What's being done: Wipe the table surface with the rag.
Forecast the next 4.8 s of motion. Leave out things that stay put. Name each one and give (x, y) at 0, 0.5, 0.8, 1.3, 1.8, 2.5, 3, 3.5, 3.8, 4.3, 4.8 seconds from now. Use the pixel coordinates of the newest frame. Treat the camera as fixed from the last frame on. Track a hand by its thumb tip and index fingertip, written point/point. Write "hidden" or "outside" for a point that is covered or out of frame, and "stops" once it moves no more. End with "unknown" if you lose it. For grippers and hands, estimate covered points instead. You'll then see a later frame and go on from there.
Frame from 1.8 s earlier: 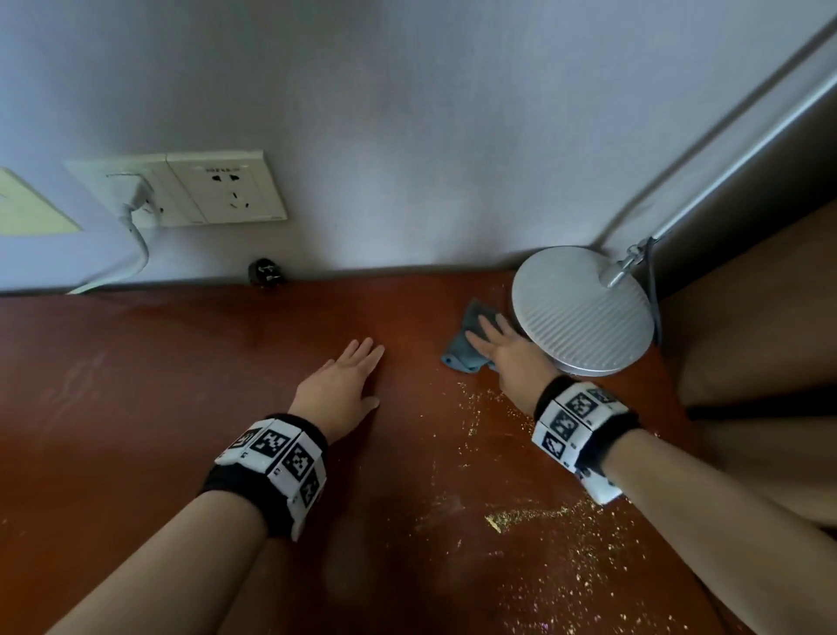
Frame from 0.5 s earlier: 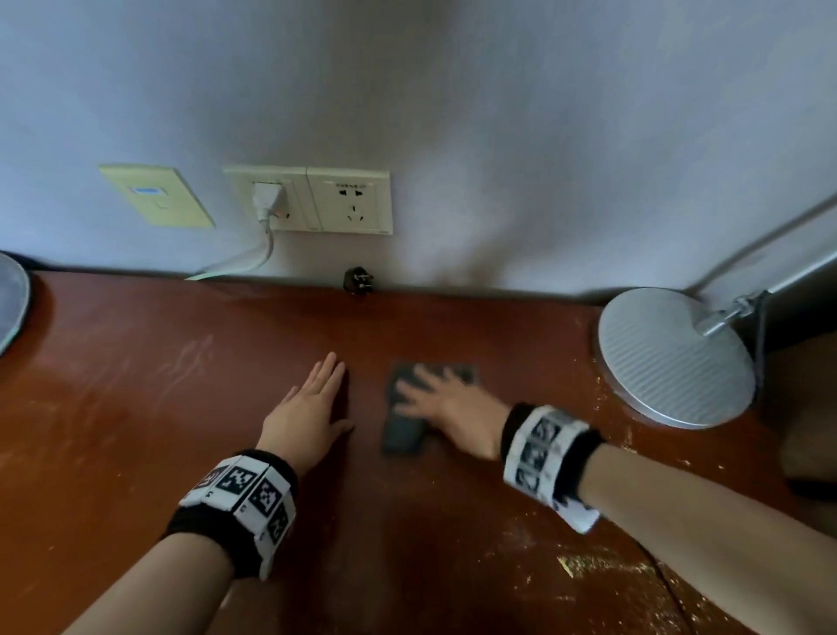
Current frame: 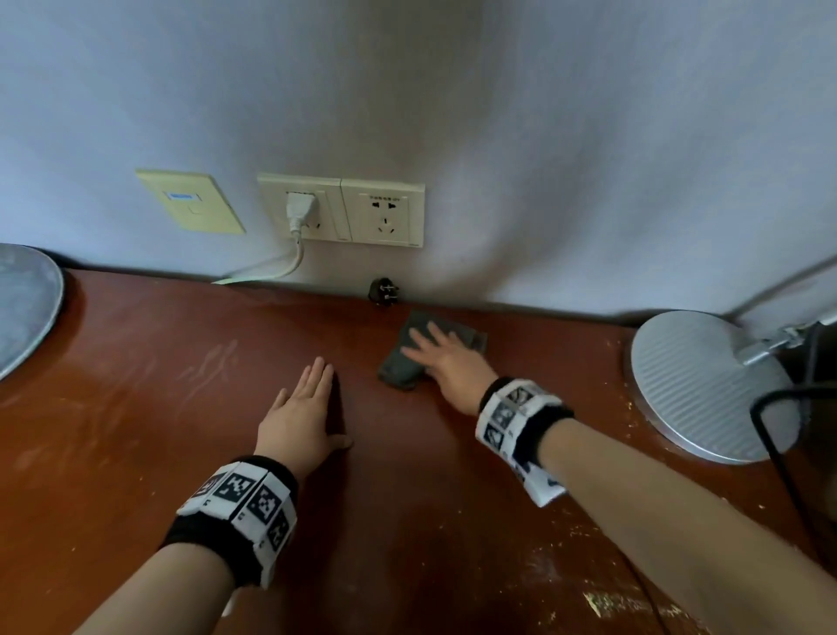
blue-gray rag: (425, 350) (365, 358) (371, 379) (471, 349) (524, 374) (612, 475) (580, 334) (573, 364) (638, 487) (631, 468) (567, 369)
left hand: (354, 430)/(330, 353) (312, 452)/(285, 360) (281, 458)/(260, 370) (285, 456)/(262, 367) (338, 456)/(311, 374) (446, 532)/(447, 429) (458, 476)/(451, 406) (454, 477)/(451, 408) (451, 481)/(450, 412) (446, 483)/(448, 415) (435, 489)/(444, 415)
right hand: (430, 361)/(398, 341) (382, 363)/(337, 350) (393, 373)/(349, 370) (494, 360)/(463, 322) (537, 396)/(521, 348) (613, 519)/(619, 448) (573, 359)/(576, 341) (595, 385)/(585, 357) (678, 505)/(642, 453) (669, 479)/(627, 431) (590, 368)/(561, 348)

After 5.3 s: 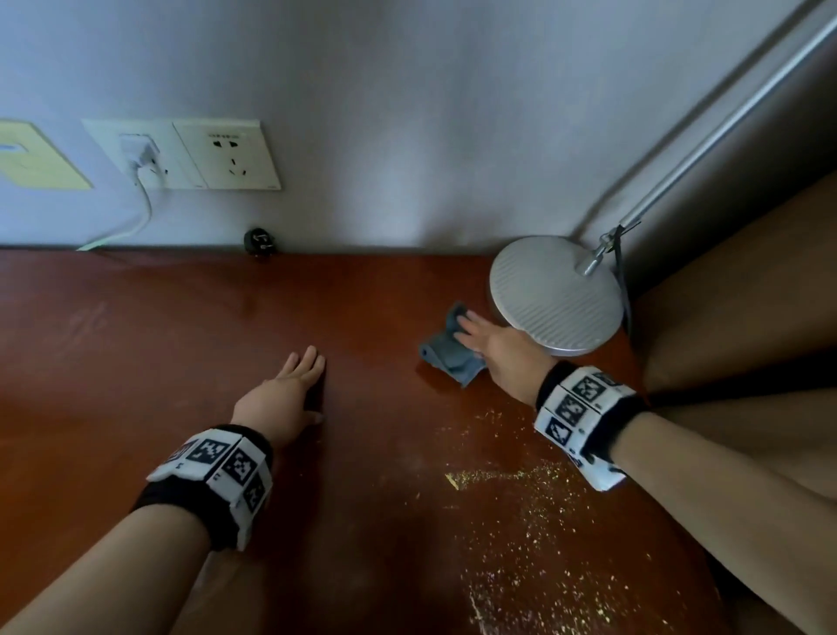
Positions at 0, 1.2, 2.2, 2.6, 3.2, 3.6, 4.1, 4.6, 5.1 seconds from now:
blue-gray rag: (454, 350) (257, 472) (233, 411) (537, 419) (496, 380) (542, 382) (626, 354) (611, 374) (571, 419)
left hand: (316, 413)/(323, 348) (217, 405)/(256, 342) (156, 435)/(178, 380) (307, 423)/(331, 361) (361, 412)/(387, 350) (364, 422)/(385, 348) (361, 421)/(385, 344) (362, 424)/(386, 344) (368, 426)/(382, 350)
right hand: (486, 354)/(446, 323) (282, 483)/(279, 432) (226, 424)/(245, 391) (544, 436)/(546, 388) (498, 402)/(504, 376) (549, 397)/(551, 376) (652, 361)/(636, 335) (636, 378)/(610, 345) (599, 424)/(561, 385)

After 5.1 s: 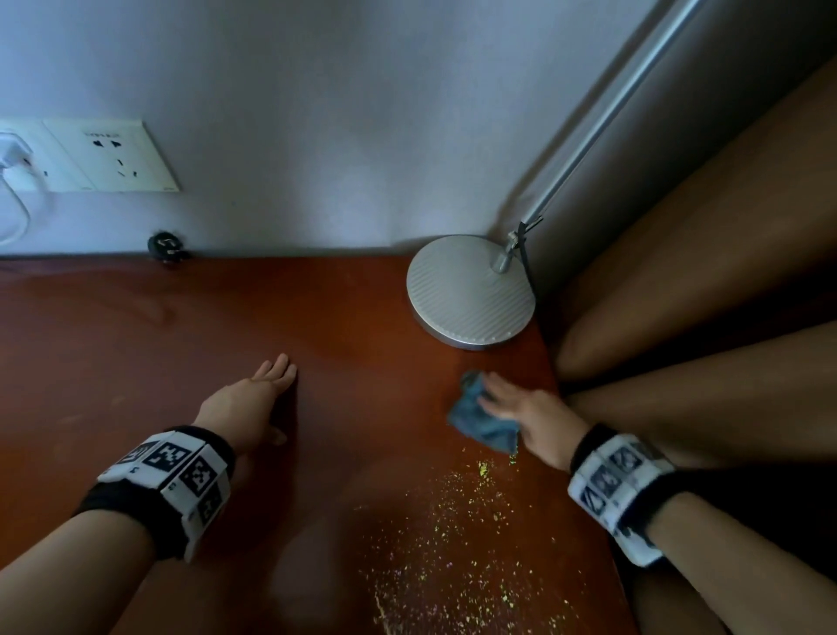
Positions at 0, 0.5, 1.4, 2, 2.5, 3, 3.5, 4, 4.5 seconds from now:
blue-gray rag: (483, 412) (525, 393) (460, 404) (423, 423) (383, 407) (348, 413) (329, 466) (360, 543) (377, 601)
left hand: (279, 432)/(296, 354) (284, 442)/(292, 369) (285, 446)/(292, 375) (284, 452)/(291, 379) (258, 541)/(287, 454) (236, 542)/(276, 477) (164, 566)/(228, 478) (207, 562)/(268, 484) (221, 558)/(276, 485)
right hand: (508, 415)/(473, 379) (540, 400)/(513, 358) (484, 420)/(452, 379) (452, 447)/(401, 422) (411, 424)/(366, 398) (375, 430)/(339, 402) (372, 477)/(303, 470) (399, 559)/(331, 549) (413, 630)/(351, 628)

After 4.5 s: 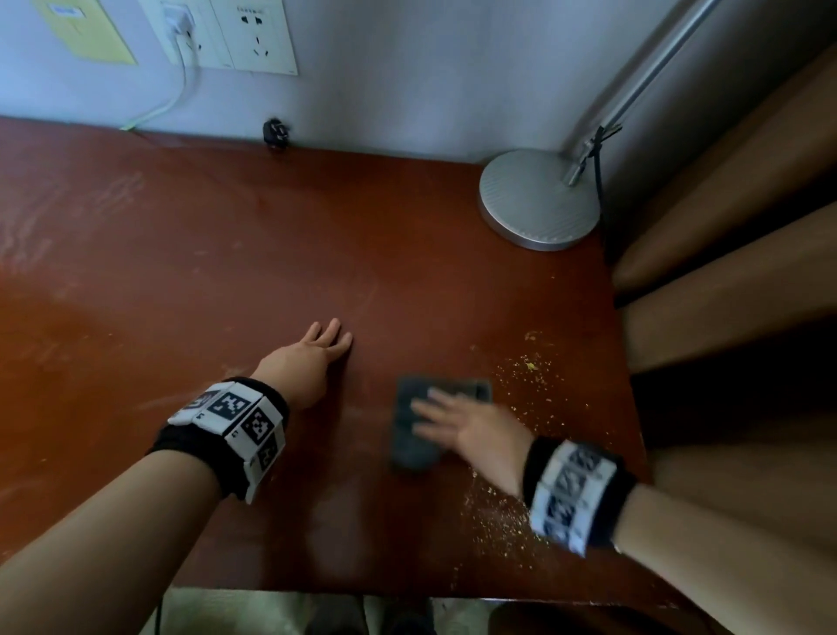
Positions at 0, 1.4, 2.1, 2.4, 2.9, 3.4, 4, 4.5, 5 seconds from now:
blue-gray rag: (429, 418) (500, 431) (558, 425) (546, 291) (569, 353) (570, 444) (607, 436) (625, 471) (595, 463)
left hand: (310, 367)/(353, 327) (499, 445)/(536, 423) (524, 423)/(578, 423) (526, 304)/(555, 279) (532, 353)/(587, 347) (537, 430)/(596, 437) (566, 435)/(632, 428) (587, 458)/(650, 462) (548, 452)/(619, 461)
right hand: (457, 442)/(407, 433) (620, 481)/(603, 393) (622, 472)/(614, 383) (620, 469)/(616, 378) (620, 455)/(621, 371) (609, 433)/(608, 350) (676, 410)/(635, 353) (670, 435)/(631, 386) (674, 402)/(640, 383)

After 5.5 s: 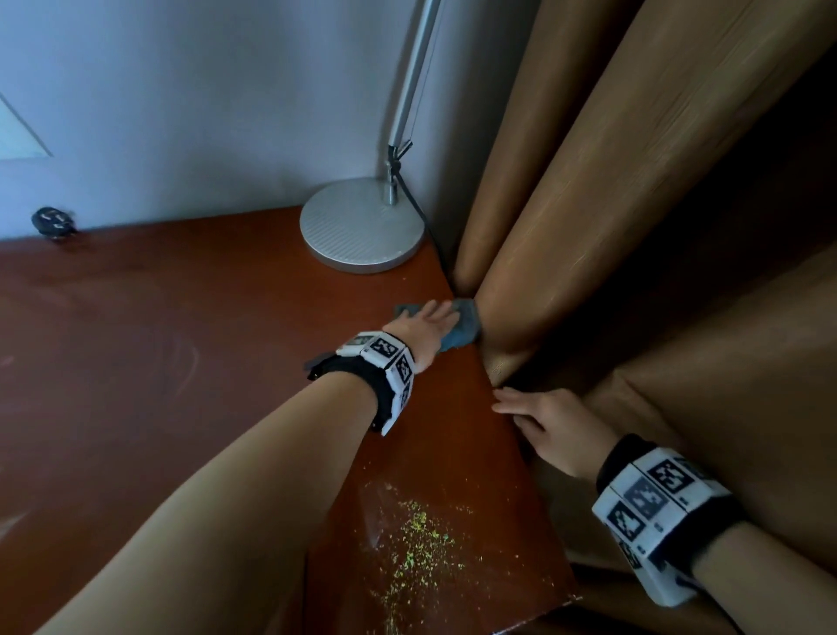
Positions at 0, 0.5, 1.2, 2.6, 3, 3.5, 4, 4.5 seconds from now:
blue-gray rag: (447, 323) (408, 414) (404, 630) (545, 607) (536, 574) (419, 480) (392, 328) (359, 362)
left hand: (419, 351)/(458, 308) (379, 434)/(422, 390) outside/(411, 592) (488, 598)/(530, 566) (502, 598)/(555, 572) (353, 433)/(364, 420) (274, 456)/(261, 377) (275, 456)/(263, 377)
right hand: (513, 411)/(485, 395) (488, 431)/(446, 399) (479, 447)/(439, 417) (496, 411)/(463, 386) (483, 442)/(445, 425) (473, 537)/(419, 481) (430, 341)/(394, 310) (406, 372)/(340, 350)

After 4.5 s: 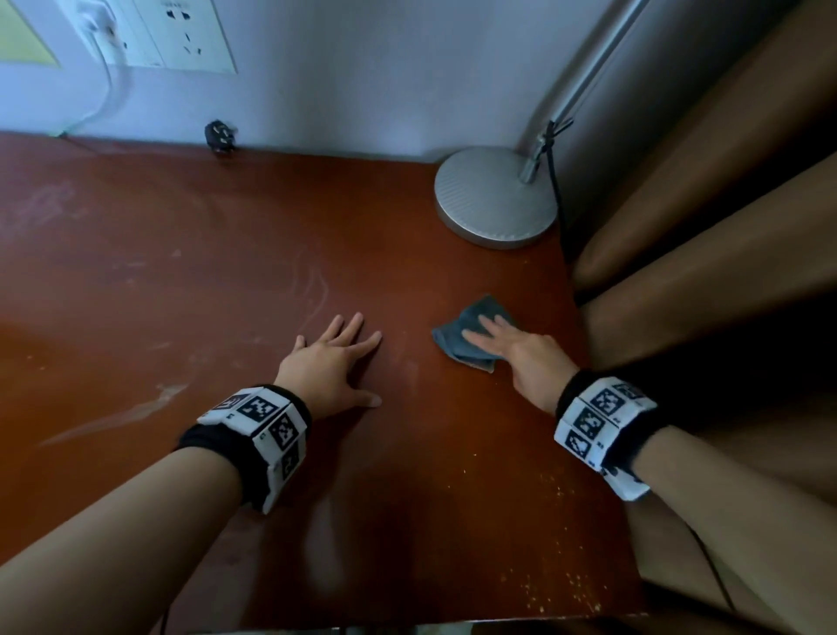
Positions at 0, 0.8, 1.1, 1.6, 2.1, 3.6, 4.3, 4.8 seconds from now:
blue-gray rag: (473, 334) (495, 430) (506, 591) (540, 546) (586, 473) (428, 337) (372, 535) (246, 530)
left hand: (384, 399)/(382, 325) (384, 400)/(382, 327) (386, 416)/(381, 339) (383, 419)/(378, 344) (381, 421)/(376, 350) (191, 436)/(199, 349) (179, 442)/(196, 353) (61, 432)/(107, 369)
right hand: (517, 356)/(459, 318) (543, 473)/(490, 442) outside/(514, 614) (630, 625)/(542, 546) (644, 588)/(585, 497) (422, 367)/(409, 305) (392, 599)/(375, 482) (264, 546)/(236, 476)

